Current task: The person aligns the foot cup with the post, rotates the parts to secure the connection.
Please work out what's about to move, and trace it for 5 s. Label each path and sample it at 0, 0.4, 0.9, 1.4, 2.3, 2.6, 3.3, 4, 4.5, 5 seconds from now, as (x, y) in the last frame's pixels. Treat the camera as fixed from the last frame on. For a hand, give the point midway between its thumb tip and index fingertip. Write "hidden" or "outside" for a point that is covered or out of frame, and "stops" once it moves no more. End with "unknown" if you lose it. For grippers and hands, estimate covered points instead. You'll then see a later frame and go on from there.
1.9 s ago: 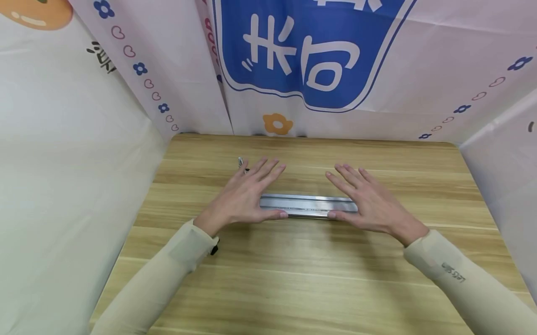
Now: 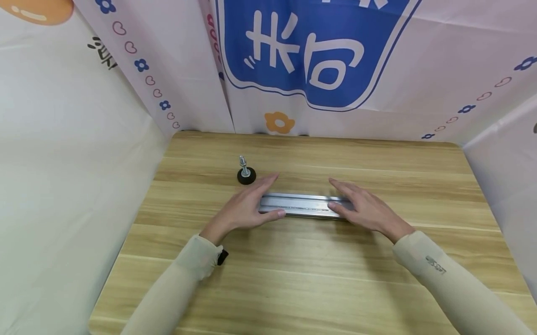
left hand: (274, 192) (269, 191) (264, 191) (261, 194) (254, 192) (251, 192) (243, 190) stops

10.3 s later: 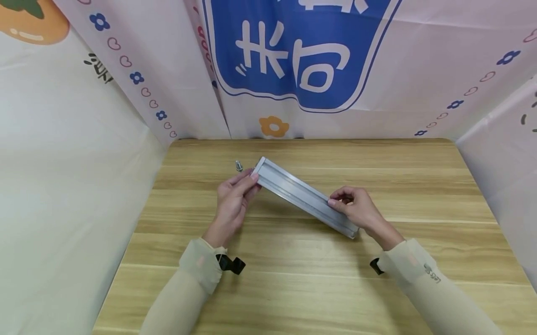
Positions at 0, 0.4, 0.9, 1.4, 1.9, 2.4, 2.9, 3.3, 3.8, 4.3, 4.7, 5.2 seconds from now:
silver aluminum post: (307, 198) (306, 196) (306, 194) (306, 191) (308, 189) (308, 186) (309, 183) (310, 181) (313, 181) (315, 180) stops
left hand: (248, 174) (247, 168) (250, 162) (253, 154) (260, 147) (266, 141) (273, 137) (280, 135) (292, 136) (298, 136) (300, 137) (301, 145)

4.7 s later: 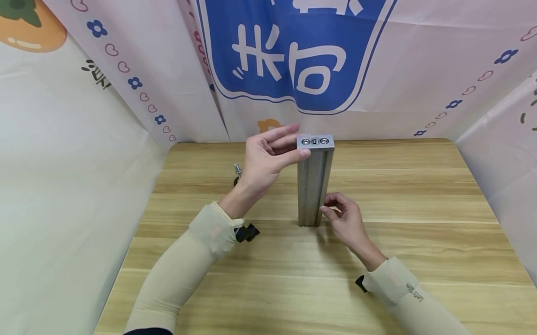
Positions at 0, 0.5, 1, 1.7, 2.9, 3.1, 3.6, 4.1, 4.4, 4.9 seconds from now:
left hand: (296, 139) (297, 147) (300, 158) (300, 160) (298, 163) (299, 164) (299, 164) (299, 164) (298, 166) (295, 169)

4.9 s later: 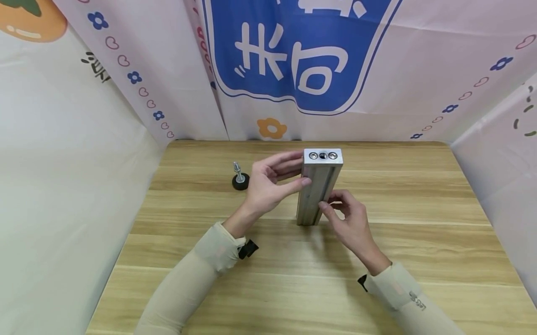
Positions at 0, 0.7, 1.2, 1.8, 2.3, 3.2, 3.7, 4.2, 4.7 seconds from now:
left hand: (297, 168) (273, 173) (254, 178) (252, 185) (252, 186) (252, 188) stops
right hand: (315, 200) (316, 199) (315, 196) (316, 196) (316, 194) (320, 182) (322, 176) (323, 171) (326, 164)

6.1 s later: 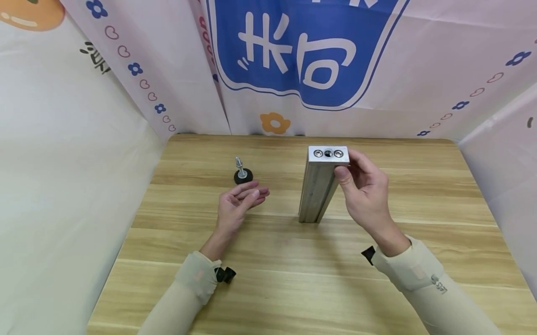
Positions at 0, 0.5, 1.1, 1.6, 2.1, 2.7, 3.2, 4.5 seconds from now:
left hand: (251, 188) (249, 188) (243, 185) (234, 183) (227, 180) (226, 174) (230, 172) (237, 174)

